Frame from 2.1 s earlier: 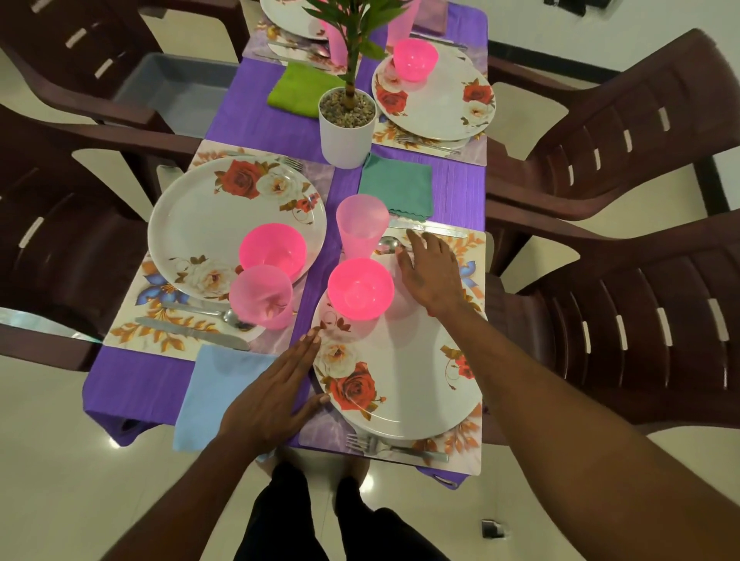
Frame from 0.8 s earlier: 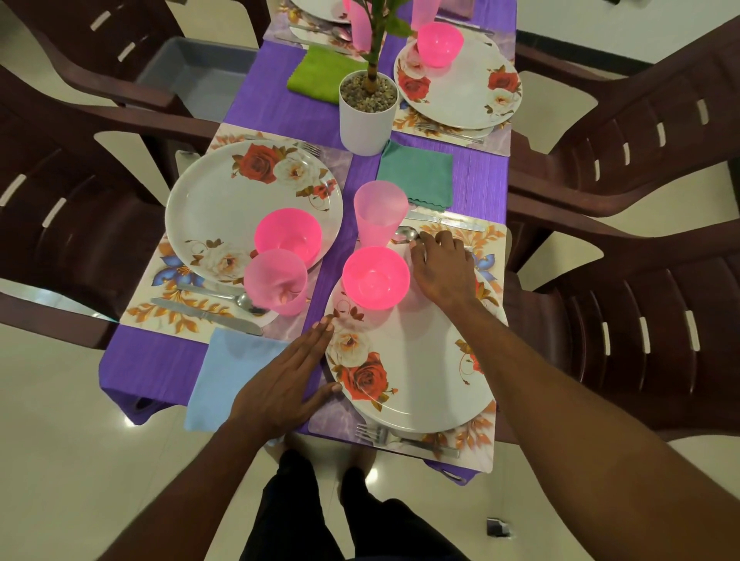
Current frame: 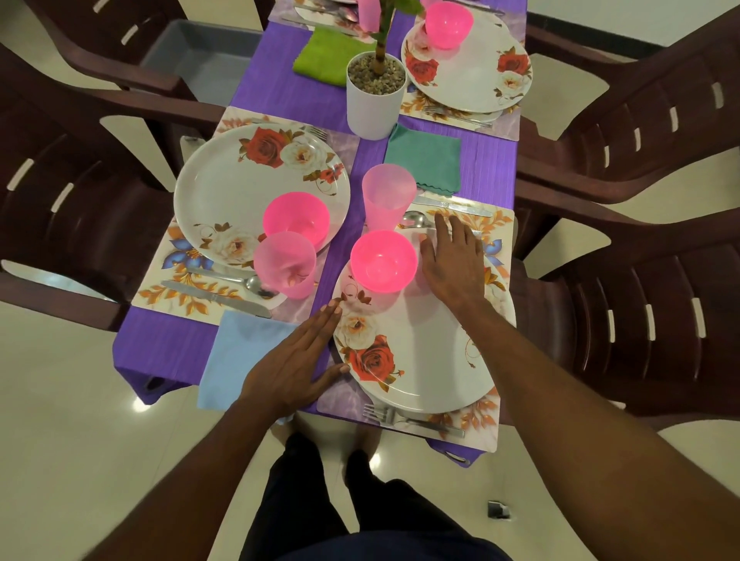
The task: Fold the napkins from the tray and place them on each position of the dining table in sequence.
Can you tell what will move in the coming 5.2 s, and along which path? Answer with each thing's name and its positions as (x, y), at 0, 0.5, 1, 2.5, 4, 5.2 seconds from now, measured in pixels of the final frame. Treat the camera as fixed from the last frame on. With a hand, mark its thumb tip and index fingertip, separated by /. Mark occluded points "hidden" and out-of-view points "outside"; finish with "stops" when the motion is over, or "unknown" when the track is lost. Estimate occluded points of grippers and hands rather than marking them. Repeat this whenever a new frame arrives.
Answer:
left hand: (351, 365)/(339, 307) (346, 363)/(333, 306) (201, 365)/(169, 328) outside outside outside
right hand: (427, 237)/(440, 219) (410, 296)/(427, 269) (276, 335)/(282, 296) outside outside outside

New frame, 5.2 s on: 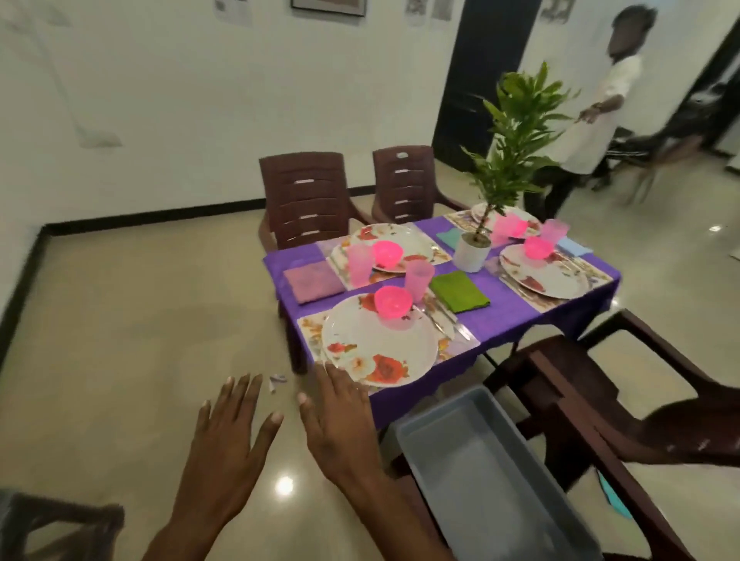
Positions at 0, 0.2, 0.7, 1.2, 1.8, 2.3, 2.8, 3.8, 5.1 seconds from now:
steel fork: hidden hidden hidden (308, 316) (313, 336) (317, 347) (312, 339) (320, 358) (320, 358)
left hand: (272, 420)/(255, 374) (281, 346)/(278, 321) (331, 277)/(334, 276) (319, 307)/(340, 290) (308, 324)/(317, 328) (308, 330)/(320, 335) (312, 322)/(313, 330) (335, 304)/(356, 296) (328, 311)/(356, 295)
right hand: (303, 394)/(316, 362) (301, 328)/(320, 311) (337, 265)/(361, 263) (338, 291)/(361, 303) (305, 354)/(316, 351) (301, 351)/(316, 349) (312, 337)/(328, 338) (384, 310)/(400, 305) (412, 276)/(427, 271)

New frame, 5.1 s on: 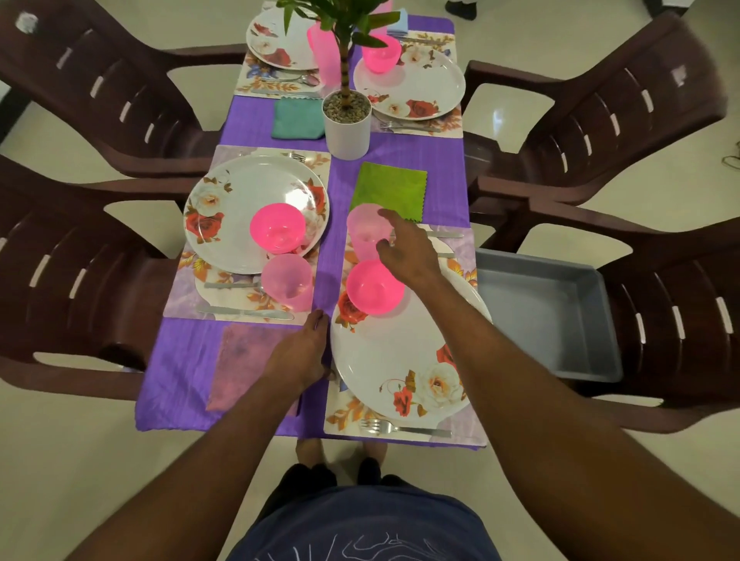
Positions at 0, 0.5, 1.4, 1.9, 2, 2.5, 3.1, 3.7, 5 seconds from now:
left hand: (326, 373)/(323, 319) (326, 378)/(323, 325) (339, 390)/(325, 324) (339, 394)/(325, 324) (338, 394)/(326, 324) (332, 390)/(326, 319) (328, 374)/(323, 313) (328, 372)/(321, 309) (332, 361)/(322, 303)
right hand: (386, 243)/(385, 216) (535, 362)/(534, 348) (484, 419)/(485, 399) (486, 418)/(487, 397) (485, 417)/(487, 397) (485, 418)/(489, 400) (418, 283)/(424, 264) (407, 266)/(411, 255) (419, 207)/(421, 196)

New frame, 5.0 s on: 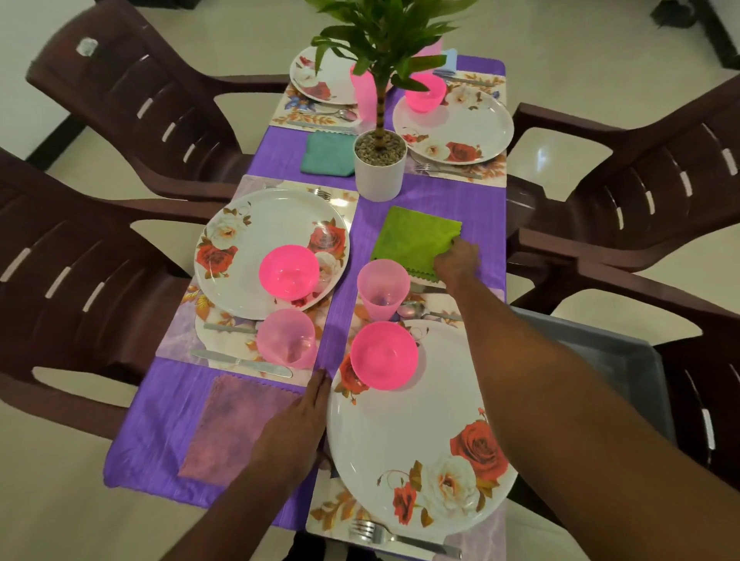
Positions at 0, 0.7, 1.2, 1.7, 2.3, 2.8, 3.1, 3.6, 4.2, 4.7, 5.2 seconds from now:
left hand: (327, 435)/(323, 365) (334, 426)/(323, 363) (326, 433)/(325, 364) (322, 434)/(323, 367) (324, 453)/(324, 371) (324, 441)/(324, 368) (320, 439)/(323, 369) (316, 434)/(322, 369) (319, 433)/(324, 370) (290, 417)/(287, 392) (219, 361)/(224, 336)
right hand: (447, 260)/(451, 248) (424, 267)/(441, 238) (448, 278)/(443, 262) (436, 320)/(433, 306) (411, 365)/(409, 347) (407, 359)/(413, 343) (407, 339)/(418, 307) (416, 320)/(398, 296) (405, 329)/(400, 298) (333, 364)/(326, 335) (288, 368)/(294, 362)

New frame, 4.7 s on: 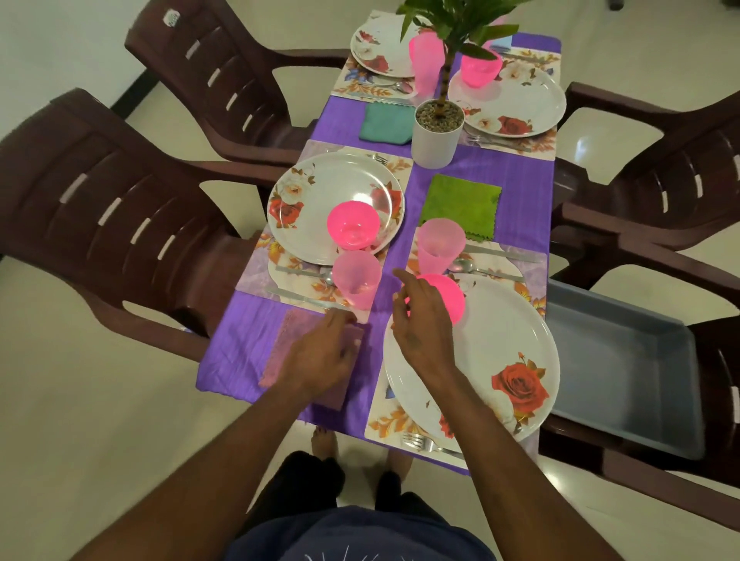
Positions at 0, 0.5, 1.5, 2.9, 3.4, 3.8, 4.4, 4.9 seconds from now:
translucent pink cup: (357, 278) (357, 278) (351, 255) stops
left hand: (358, 340)/(355, 320) (293, 295)/(293, 278) (285, 295)/(291, 266) (288, 296)/(292, 267) (276, 291)/(289, 266) (270, 309)/(284, 283) (266, 310)/(275, 279) (275, 338)/(286, 304)
right hand: (400, 294)/(395, 270) (357, 299)/(362, 296) (337, 264)/(365, 259) (327, 204)/(359, 239) (327, 287)/(332, 266) (295, 367)/(319, 331) (297, 370)/(322, 338) (294, 373)/(321, 339)

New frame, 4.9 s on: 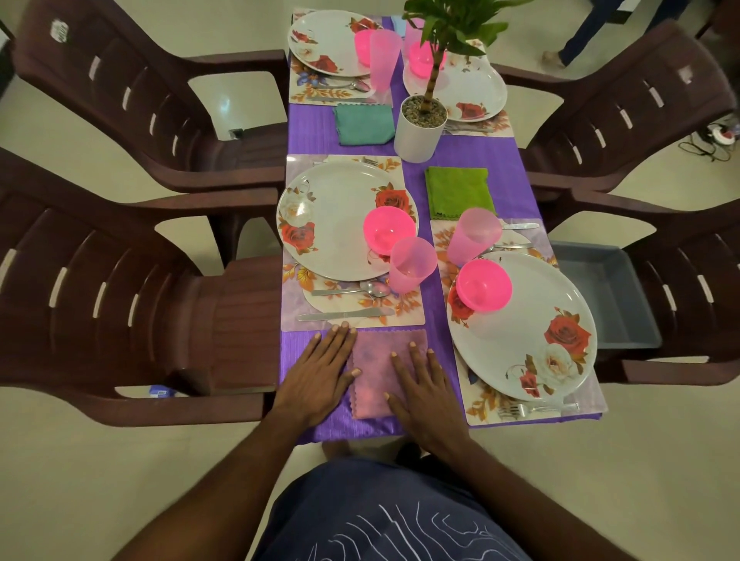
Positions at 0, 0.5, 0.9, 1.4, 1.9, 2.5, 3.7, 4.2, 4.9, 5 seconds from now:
left hand: (355, 366)/(348, 329) (341, 321)/(330, 289) (338, 318)/(325, 289) (343, 340)/(332, 307) (344, 343)/(333, 309) (339, 335)/(330, 303) (380, 165)/(367, 162) (375, 168)/(363, 159) stops
right hand: (388, 393)/(397, 351) (387, 392)/(397, 351) (388, 392)/(397, 351) (387, 393)/(397, 351) (386, 392)/(396, 350) (386, 390)/(396, 351) (358, 349)/(367, 342) (358, 348)/(367, 332) (357, 350)/(364, 335) (357, 351)/(364, 337)

